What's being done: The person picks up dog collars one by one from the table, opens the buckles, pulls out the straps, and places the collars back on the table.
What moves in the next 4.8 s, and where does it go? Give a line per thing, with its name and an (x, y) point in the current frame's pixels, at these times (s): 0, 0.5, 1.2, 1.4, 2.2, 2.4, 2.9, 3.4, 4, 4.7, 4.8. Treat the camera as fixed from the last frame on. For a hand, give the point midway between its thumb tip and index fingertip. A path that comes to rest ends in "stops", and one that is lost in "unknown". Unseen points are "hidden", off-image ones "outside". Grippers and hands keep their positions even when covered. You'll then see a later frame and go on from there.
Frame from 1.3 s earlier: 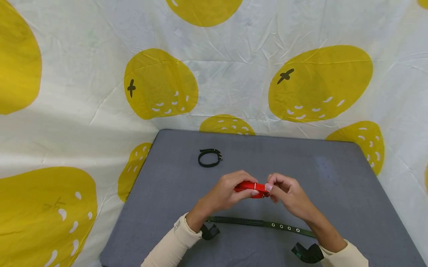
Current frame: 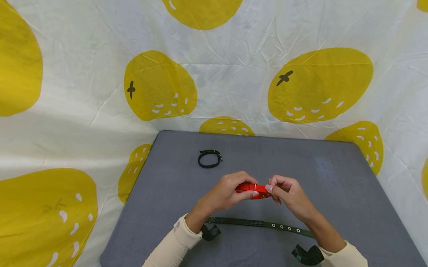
right hand: (274, 192) (270, 194) (276, 193) (276, 192) (274, 189) (274, 191) (270, 195) (272, 191) (276, 182) (269, 187) (269, 188)

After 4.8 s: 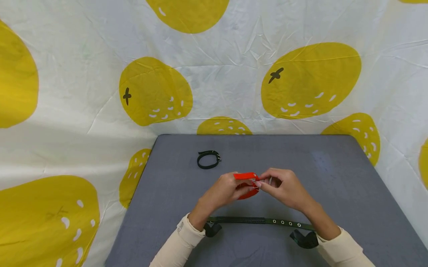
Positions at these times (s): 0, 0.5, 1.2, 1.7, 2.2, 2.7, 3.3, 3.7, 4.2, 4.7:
right hand: (264, 186) (266, 187) (266, 193) (266, 195) (267, 194) (270, 194) (270, 196) (264, 193) (267, 194) (271, 194)

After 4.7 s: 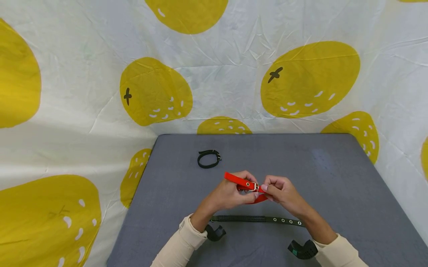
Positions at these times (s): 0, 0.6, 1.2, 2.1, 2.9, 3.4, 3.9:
red dog collar: (251, 188) (253, 193) stops
left hand: (261, 192) (258, 192) (257, 192) (252, 185) (248, 176) (244, 169) (236, 165)
right hand: (271, 192) (268, 193) (274, 192) (273, 184) (281, 180) (288, 176) (290, 177)

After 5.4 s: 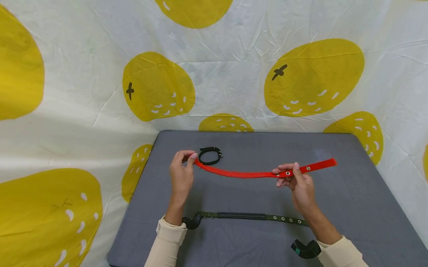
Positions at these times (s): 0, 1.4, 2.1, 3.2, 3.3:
red dog collar: (257, 175) (262, 197) (255, 196) stops
left hand: (199, 154) (214, 194) (204, 193) stops
right hand: (291, 168) (315, 186) (313, 201) (314, 194) (312, 190)

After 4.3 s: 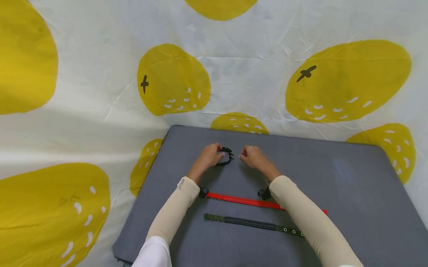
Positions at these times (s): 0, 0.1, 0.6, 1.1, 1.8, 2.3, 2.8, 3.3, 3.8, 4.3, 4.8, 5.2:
black dog collar: (224, 156) (224, 156) (222, 158) (226, 163) (247, 172) (261, 188) (264, 199) (265, 204) (267, 201) (270, 198) stops
left hand: (227, 152) (227, 150) (221, 153) (225, 157) (249, 164) (261, 181) (270, 198) (274, 205) (277, 202) (276, 198) (277, 197) (278, 204)
right hand: (245, 156) (241, 155) (232, 153) (237, 155) (261, 166) (278, 185) (276, 202) (277, 207) (282, 204) (286, 203) (292, 201) (289, 206)

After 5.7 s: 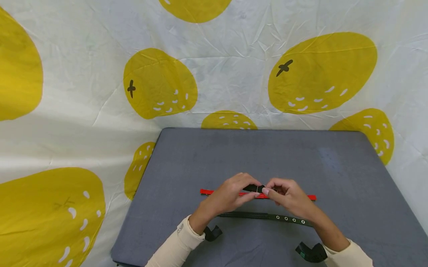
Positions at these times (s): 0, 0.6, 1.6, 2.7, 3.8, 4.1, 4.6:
black dog collar: (256, 189) (255, 189) (254, 188) (253, 187) (260, 183) stops
right hand: (271, 195) (273, 194) (272, 194) (274, 188) (274, 186) (271, 189) (271, 191)

